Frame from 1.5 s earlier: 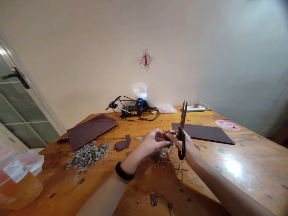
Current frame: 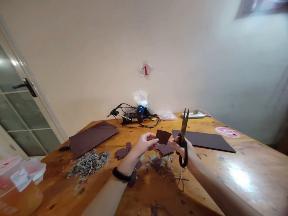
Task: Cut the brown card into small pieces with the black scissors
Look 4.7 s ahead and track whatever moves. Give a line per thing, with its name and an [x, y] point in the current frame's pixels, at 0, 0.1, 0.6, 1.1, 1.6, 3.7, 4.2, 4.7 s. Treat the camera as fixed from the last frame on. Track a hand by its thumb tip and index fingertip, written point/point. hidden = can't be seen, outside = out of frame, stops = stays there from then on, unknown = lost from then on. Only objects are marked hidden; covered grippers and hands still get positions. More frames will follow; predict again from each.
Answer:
black scissors: [183, 139] [183, 139] [182, 141] [174, 146] [171, 144] [163, 149] [183, 140] [193, 133]
small brown card piece: [161, 137] [160, 136] [155, 135] [147, 141] [160, 152] hidden [147, 125] [177, 182]
small brown card piece: hidden hidden [167, 140] [167, 148] stops
left hand: [161, 140]/[157, 139] [159, 139]/[156, 138] [153, 138]/[152, 135] [144, 140]/[147, 135] [156, 151]/[158, 149] unknown
right hand: [168, 140]/[176, 143] [169, 140]/[176, 143] [170, 142]/[177, 143] [171, 150]/[174, 150] [169, 149]/[173, 149] [172, 162]/[160, 156] [184, 143]/[181, 139] [195, 133]/[193, 131]

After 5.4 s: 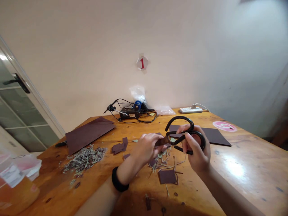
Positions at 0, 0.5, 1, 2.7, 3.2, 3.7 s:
black scissors: [173, 139] [172, 133] [187, 136] hidden hidden [266, 133]
left hand: [167, 147]/[165, 140] [168, 145]/[168, 146] [170, 167]/[163, 151] [161, 186]/[162, 170] unknown
right hand: [186, 133]/[184, 131] [177, 137]/[172, 118] [181, 128]/[176, 122] unknown

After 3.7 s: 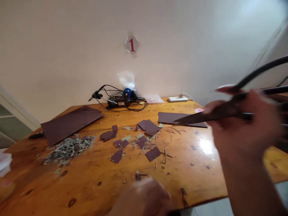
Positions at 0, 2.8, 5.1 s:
black scissors: [238, 107] [167, 146] [166, 146]
left hand: [168, 205]/[173, 199] [159, 180]/[163, 169] [148, 175]/[152, 163]
right hand: [241, 89]/[211, 90] [163, 145]/[159, 150] [160, 145]/[158, 150]

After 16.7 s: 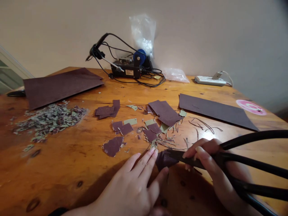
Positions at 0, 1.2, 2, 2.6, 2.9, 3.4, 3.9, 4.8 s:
black scissors: [214, 161] [212, 163] [219, 166] [215, 164] [216, 171] [218, 169] stops
left hand: [167, 209]/[167, 169] [169, 208]/[166, 168] [168, 208]/[167, 169] [172, 205]/[168, 167] stops
right hand: [198, 148]/[193, 157] [193, 151]/[186, 158] [203, 154]/[196, 159] [196, 154]/[189, 158] [196, 157]/[193, 170] [202, 159]/[195, 165] [199, 159]/[194, 167] [201, 157]/[196, 167]

